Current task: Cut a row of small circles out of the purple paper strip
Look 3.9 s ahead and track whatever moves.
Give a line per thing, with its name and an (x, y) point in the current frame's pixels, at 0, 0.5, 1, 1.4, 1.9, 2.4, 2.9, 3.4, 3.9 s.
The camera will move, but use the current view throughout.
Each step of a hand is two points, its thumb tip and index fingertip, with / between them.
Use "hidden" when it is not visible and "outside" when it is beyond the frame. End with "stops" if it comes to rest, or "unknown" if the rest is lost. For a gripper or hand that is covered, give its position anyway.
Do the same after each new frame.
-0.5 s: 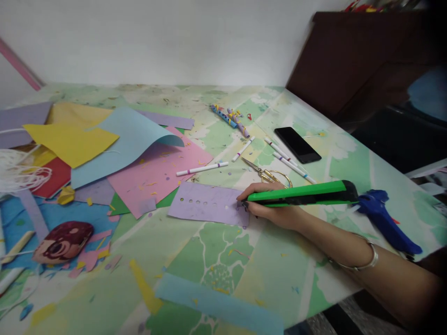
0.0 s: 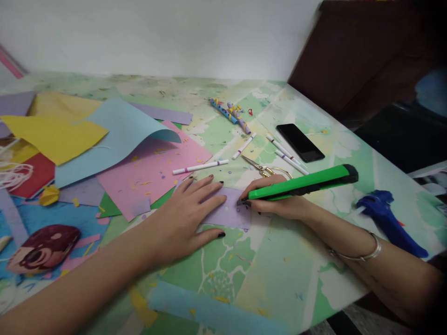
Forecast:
green utility knife: (302, 183) (302, 183) (310, 185) (312, 187) (319, 203) (320, 200) (322, 204) (322, 201) (326, 209)
left hand: (221, 228)/(229, 198) (218, 220)/(229, 200) (218, 218)/(228, 201) (218, 219)/(228, 201) (220, 224)/(234, 207) stops

